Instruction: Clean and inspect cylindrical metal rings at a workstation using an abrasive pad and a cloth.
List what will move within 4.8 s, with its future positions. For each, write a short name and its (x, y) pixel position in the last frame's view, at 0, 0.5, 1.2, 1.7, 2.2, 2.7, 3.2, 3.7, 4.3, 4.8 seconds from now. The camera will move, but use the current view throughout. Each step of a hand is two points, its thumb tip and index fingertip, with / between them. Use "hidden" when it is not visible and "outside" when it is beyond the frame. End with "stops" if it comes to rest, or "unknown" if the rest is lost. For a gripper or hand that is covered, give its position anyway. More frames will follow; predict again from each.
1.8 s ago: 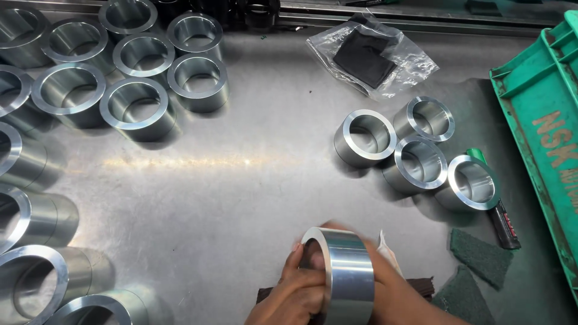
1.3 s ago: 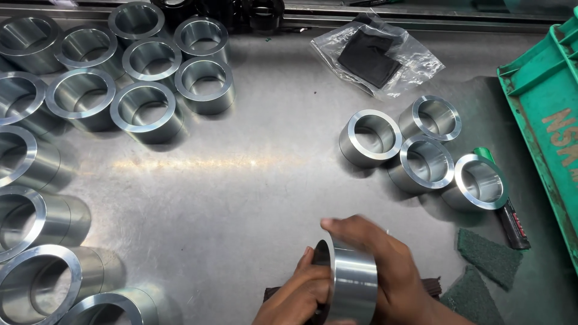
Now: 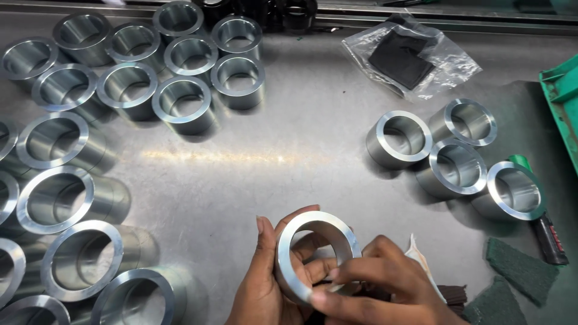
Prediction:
shiny metal ring: (318, 257) (325, 290) (343, 259) (345, 301) (338, 290) (363, 295) (416, 202) (419, 198) (397, 181) outside
shiny metal ring: (452, 170) (452, 170) (452, 170) (452, 170) (452, 170) (440, 169) (433, 160) (444, 173) (381, 184) outside
left hand: (255, 218)/(313, 213) (269, 226)/(340, 234) (295, 234)/(343, 241) (314, 254)/(346, 238) (308, 238)/(347, 240) outside/(357, 203) (417, 236)/(407, 153) (362, 163)/(340, 135) (340, 166)/(327, 141) (354, 187)/(340, 157)
right hand: (337, 311)/(326, 276) outside/(301, 283) outside/(254, 296) (296, 222)/(293, 152) (372, 241)/(347, 172) (424, 185)/(427, 166) (423, 189)/(432, 144) (442, 197)/(433, 160) (370, 219)/(364, 163) outside

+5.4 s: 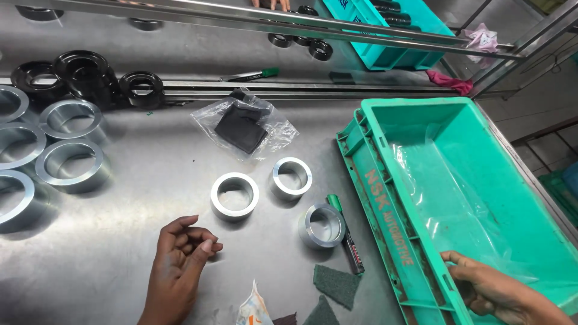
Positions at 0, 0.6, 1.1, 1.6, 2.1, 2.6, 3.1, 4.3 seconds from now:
shiny metal ring: (322, 227) (322, 227) (321, 209) (291, 175) (444, 218) (435, 237) hidden hidden
shiny metal ring: (291, 179) (291, 179) (291, 179) (291, 179) (494, 208) hidden hidden hidden
shiny metal ring: (235, 197) (235, 197) (235, 197) (235, 197) (235, 197) (235, 197) (235, 197) (453, 218)
left hand: (207, 244)/(197, 221) (215, 248)/(213, 231) (216, 254)/(214, 234) (214, 254)/(214, 235) (216, 250)/(216, 238) (204, 242)/(209, 232) (214, 247)/(218, 237) (217, 253)/(218, 242)
right hand: (446, 270)/(435, 265) (402, 244)/(402, 223) (302, 228)/(315, 186) (269, 200)/(266, 159) (459, 226)/(475, 171) (424, 225)/(418, 222) (397, 212)/(409, 195) (456, 194)/(462, 178)

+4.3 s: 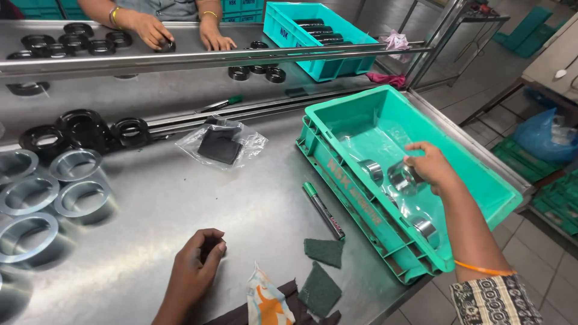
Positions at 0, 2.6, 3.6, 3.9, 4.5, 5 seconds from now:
shiny metal ring: (405, 176) (392, 190) (392, 190) (392, 190) hidden hidden
left hand: (223, 246)/(222, 238) outside unknown

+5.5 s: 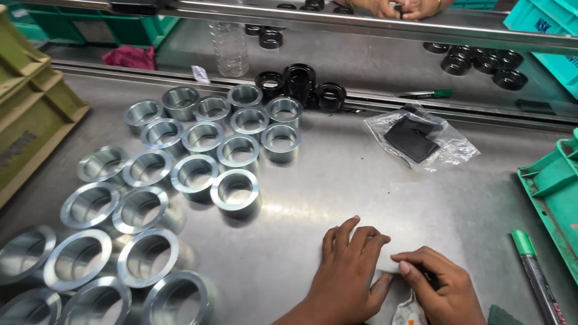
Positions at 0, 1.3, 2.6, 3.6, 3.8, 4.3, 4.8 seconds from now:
white and orange cloth: (409, 313) (409, 313) (401, 288) (389, 277) (375, 269) (366, 280) (371, 269)
left hand: (385, 280)/(384, 240) (383, 276)/(354, 288) (389, 268)/(381, 267) (364, 248)/(367, 233) (358, 241)/(362, 228) (357, 243)/(364, 230) (347, 240)/(351, 225)
right hand: (404, 267)/(397, 261) (396, 313)/(386, 284) (417, 283)/(409, 255) (421, 266)/(418, 243) (420, 281)/(421, 252) (385, 288)/(381, 265) (422, 248)/(409, 250)

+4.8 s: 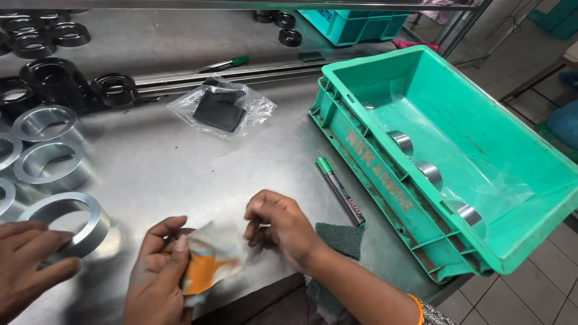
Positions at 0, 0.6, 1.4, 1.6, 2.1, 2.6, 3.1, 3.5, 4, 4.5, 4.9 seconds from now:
white and orange cloth: (215, 255) (223, 265) (233, 250) (235, 249) (228, 252) (228, 250) (228, 253) (230, 262) (241, 95) (260, 158) (251, 208)
shiny metal ring: (65, 227) (65, 227) (65, 227) (65, 227) (65, 227) (65, 227) (65, 227) (65, 227) (64, 224) (89, 219) (226, 233)
left hand: (183, 240)/(186, 222) (189, 241)/(196, 225) (198, 236)/(193, 221) (221, 241)/(213, 225) (213, 240)/(222, 236) (213, 237)/(222, 234) (217, 242)/(225, 235) (224, 245)/(226, 246) (132, 232)/(94, 208) (115, 242)/(117, 227) (226, 249)/(229, 240)
right hand: (253, 210)/(247, 217) (246, 256)/(243, 248) (249, 219)/(238, 226) (246, 222)/(235, 226) (249, 257)/(244, 211) (248, 246)/(239, 233) (251, 213)/(245, 206) (241, 250)/(235, 235) (256, 99)/(246, 77) (277, 142)/(261, 139) (259, 205)/(246, 192)

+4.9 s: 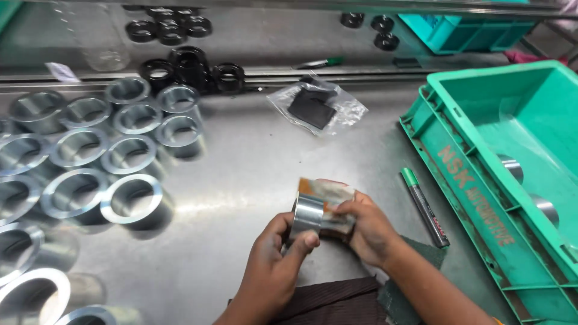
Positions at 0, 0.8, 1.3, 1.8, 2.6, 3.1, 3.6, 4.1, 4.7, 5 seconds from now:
white and orange cloth: (331, 203) (343, 225) (327, 212) (327, 214) (329, 219) (335, 221) (291, 257) (299, 265) (374, 163) (390, 163)
shiny metal ring: (309, 219) (326, 251) (322, 252) (323, 255) (318, 251) (315, 245) (283, 235) (311, 249) (335, 206) (342, 170)
left hand: (313, 234)/(313, 227) (336, 272)/(333, 269) (330, 281)/(323, 264) (337, 287)/(325, 269) (331, 280)/(323, 260) (319, 263)/(315, 250) (236, 224)/(279, 213) (258, 223)/(289, 219) (348, 238)/(345, 175) (245, 191)/(218, 159)
right hand: (339, 202)/(326, 187) (319, 228)/(316, 205) (315, 233)/(305, 224) (313, 237)/(297, 238) (306, 233)/(294, 225) (311, 232)/(305, 202) (301, 266)/(295, 231) (293, 272)/(285, 243) (384, 161)/(369, 159) (387, 169)/(378, 160)

